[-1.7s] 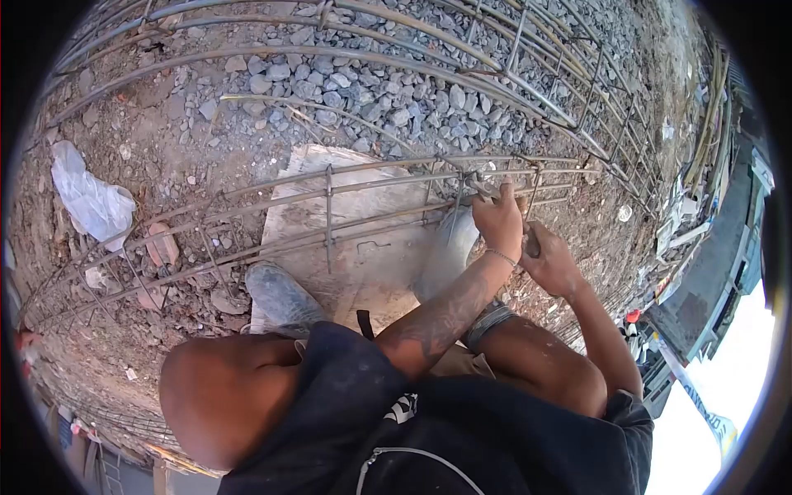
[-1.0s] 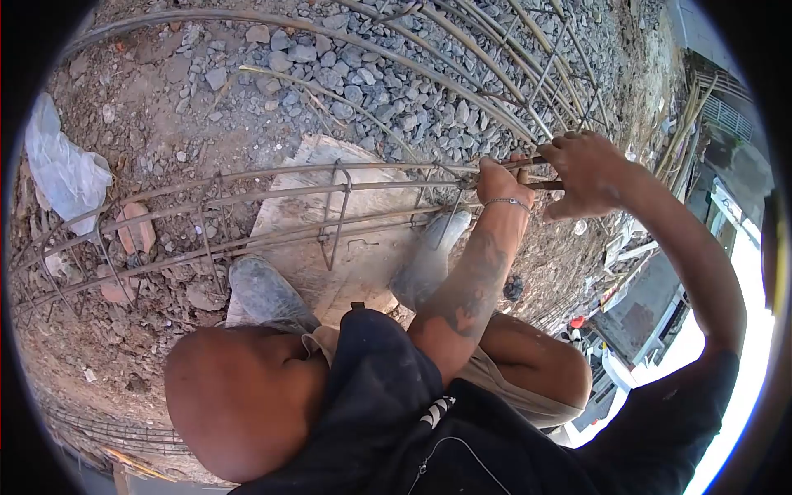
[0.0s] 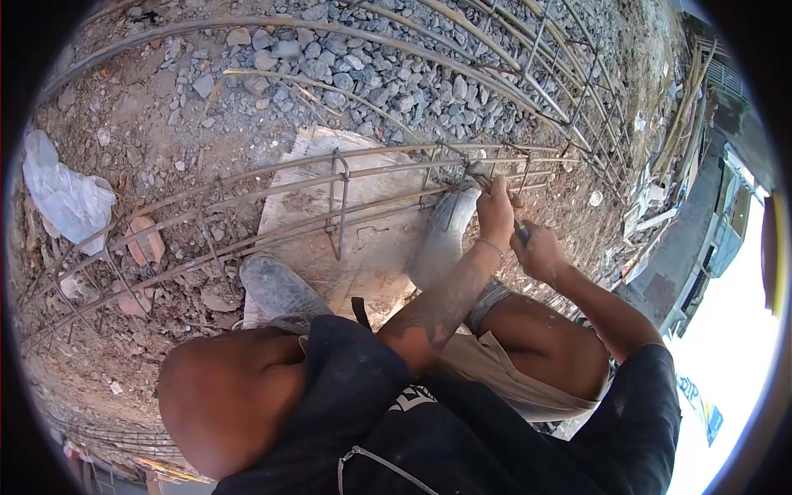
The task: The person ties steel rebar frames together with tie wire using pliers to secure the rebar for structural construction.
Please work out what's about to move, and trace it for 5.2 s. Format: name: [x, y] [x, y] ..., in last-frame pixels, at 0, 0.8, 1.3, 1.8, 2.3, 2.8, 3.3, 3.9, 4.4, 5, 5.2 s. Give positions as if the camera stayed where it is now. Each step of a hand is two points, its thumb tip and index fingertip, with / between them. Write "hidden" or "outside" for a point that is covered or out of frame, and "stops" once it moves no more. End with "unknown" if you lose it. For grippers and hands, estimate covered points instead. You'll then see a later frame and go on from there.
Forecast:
long steel tie-wire pliers: [505, 210] [497, 198] [518, 218] [530, 224] [523, 177] [569, 200] [585, 208] [585, 188] [552, 196] [582, 192] [582, 190]
left hand: [501, 176]/[508, 195] [472, 140]/[460, 137] [480, 189]/[482, 184] [465, 186]/[473, 179] [469, 168]/[471, 161] [401, 108]/[398, 88] [561, 180]/[565, 194] [555, 161]/[560, 175] [551, 186]/[549, 199] [570, 168]/[572, 179] [558, 168]/[560, 175]
right hand: [511, 239]/[523, 242] [470, 206]/[470, 209] [488, 218]/[478, 209] [490, 229]/[493, 218] [454, 183]/[469, 169] [522, 211]/[512, 202] [575, 208]/[565, 216] [583, 184]/[579, 216] [548, 225]/[550, 233] [585, 197]/[578, 214] [581, 192]/[578, 225]

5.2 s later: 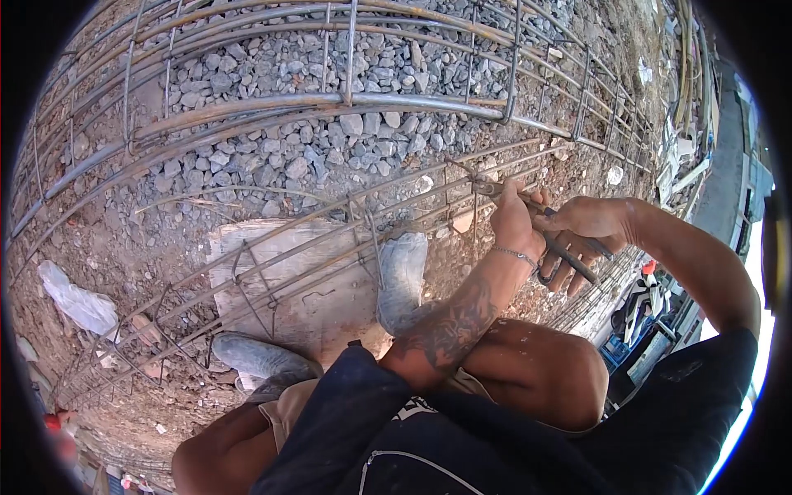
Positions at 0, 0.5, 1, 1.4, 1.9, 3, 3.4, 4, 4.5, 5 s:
long steel tie-wire pliers: [535, 217] [519, 215] [530, 222] [541, 232] [575, 242] [575, 242] [575, 242] [575, 242] [506, 219] [511, 216]
left hand: [513, 180]/[520, 188] [527, 191]/[533, 218] [470, 187]/[468, 169] [474, 186]/[475, 178] [472, 182]/[470, 175] [470, 176]/[462, 171] [452, 170]/[440, 173] [471, 190]/[473, 176] [450, 207]/[435, 180] [127, 407]/[108, 396]
right hand: [536, 218]/[544, 260] [532, 243]/[547, 259] [522, 239]/[523, 237] [517, 211]/[527, 191] [483, 176]/[470, 169] [490, 199]/[493, 185] [468, 218]/[467, 204] [476, 216]/[480, 208] [486, 227]/[507, 213] [525, 252]/[529, 245]

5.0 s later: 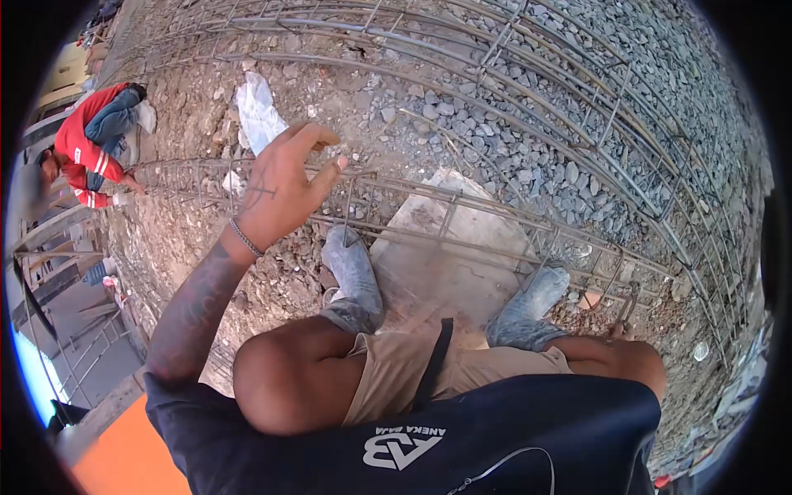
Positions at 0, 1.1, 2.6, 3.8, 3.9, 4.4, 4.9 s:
long steel tie-wire pliers: [625, 312] [437, 216] [480, 239] [457, 246] stops
left hand: [344, 164]/[332, 145] [456, 193]/[460, 219] [481, 210]/[495, 248] [436, 197]/[445, 195] [438, 198]/[443, 195] [440, 197]/[439, 193] [454, 201]/[445, 211]
right hand: [616, 353]/[621, 349] [459, 240]/[473, 268] [482, 266]/[508, 285] [465, 204]/[465, 198] [463, 202]/[462, 200] [453, 205]/[459, 200] [457, 208]/[462, 200]

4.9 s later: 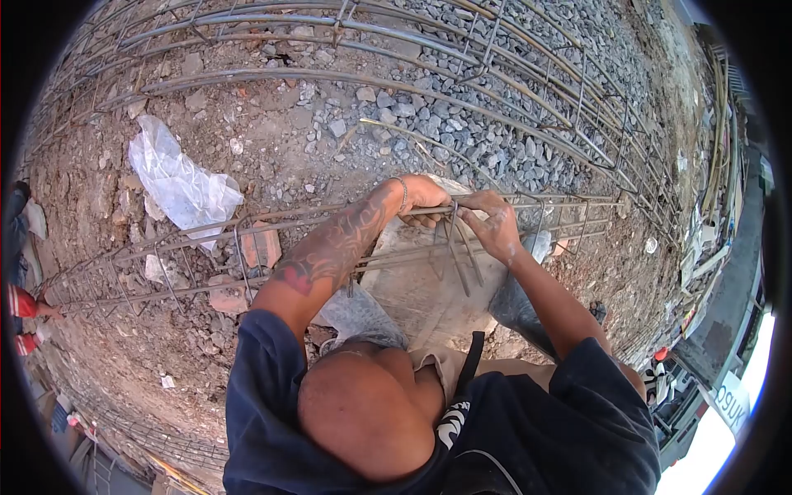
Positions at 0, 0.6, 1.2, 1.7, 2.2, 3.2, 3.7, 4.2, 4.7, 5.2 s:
long steel tie-wire pliers: [463, 249] [463, 249] [463, 249] [463, 249] [463, 250] [377, 219] [351, 205] [367, 206] [347, 194] [368, 191]
left hand: [447, 207]/[440, 220] [453, 244]/[448, 231] [443, 225]/[444, 217] [453, 216]/[453, 212] [415, 137]/[410, 106] [384, 203]/[403, 218] [341, 190]/[399, 192] [363, 186]/[414, 202] [333, 173]/[393, 163] [350, 176]/[395, 174]
right hand: [462, 214]/[463, 204] [476, 208]/[473, 187] [469, 226]/[481, 213] [462, 213]/[453, 216] [460, 279]/[477, 253] [402, 186]/[429, 171] [344, 180]/[360, 158] [389, 175]/[413, 163] [362, 185]/[387, 160] [405, 191]/[412, 160]

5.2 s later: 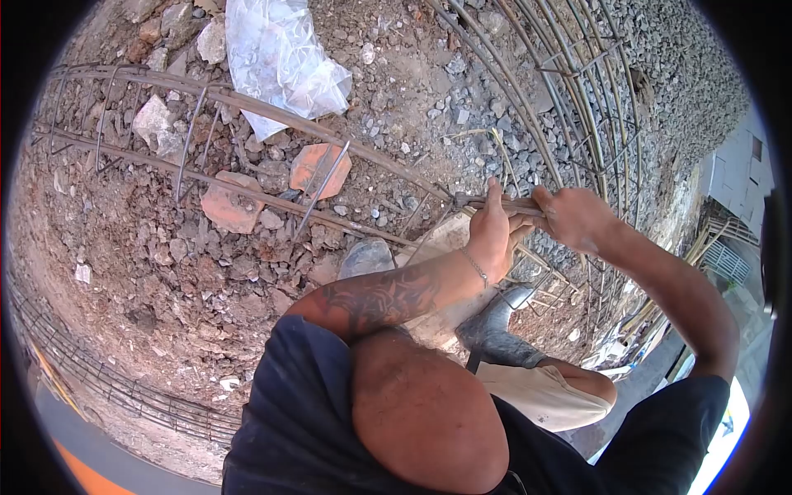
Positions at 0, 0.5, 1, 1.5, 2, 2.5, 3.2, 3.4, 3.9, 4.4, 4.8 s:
long steel tie-wire pliers: [514, 207] [529, 245] [512, 266] [487, 285] [495, 284] [505, 283] [523, 252] [511, 237] [464, 180] [494, 199] [527, 264]
left hand: [494, 180]/[527, 205] [429, 254]/[422, 241] [425, 253]/[409, 217] [414, 242]/[425, 232] [426, 239]/[415, 236] [429, 225]/[409, 247] [433, 215]/[424, 192] [445, 221]/[436, 202] [427, 231]/[420, 228] [443, 222]/[437, 221] [451, 234]/[448, 211]
right hand: [534, 224]/[546, 204] [522, 263]/[513, 254] [488, 272]/[481, 277] [462, 298]/[453, 300] [482, 296]/[477, 295] [506, 290]/[489, 270] [526, 275]/[522, 269] [525, 263]/[521, 255] [507, 199]/[498, 179] [528, 208]/[533, 199] [545, 272]/[544, 268]

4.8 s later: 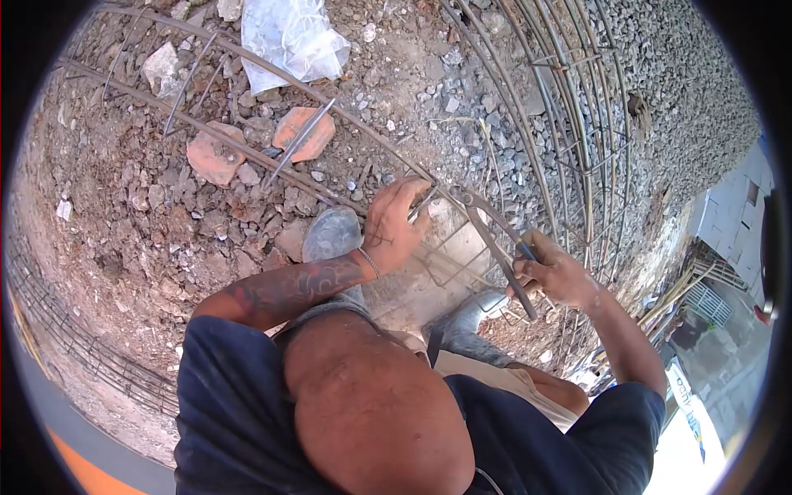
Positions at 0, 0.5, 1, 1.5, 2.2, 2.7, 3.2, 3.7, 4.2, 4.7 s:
long steel tie-wire pliers: [500, 240] [496, 214] [487, 204] [483, 196] [477, 95] [482, 222] [479, 211] [478, 197] [494, 162] [476, 253]
left hand: [425, 210]/[424, 184] [424, 203]/[423, 182] [426, 204]/[426, 186] [426, 206]/[425, 184] [423, 200]/[417, 178] [424, 200]/[423, 182] [425, 202]/[425, 184] [423, 199]/[419, 178] [425, 198]/[416, 175] [430, 173]/[430, 186]
right hand: [519, 258]/[519, 255] [534, 237]/[526, 219] [519, 227]/[509, 217] [506, 211]/[511, 184] [502, 118]/[517, 120] [499, 253]/[491, 237] [498, 223]/[488, 191] [494, 208]/[490, 179] [490, 157]/[506, 154] [472, 272]/[467, 270]

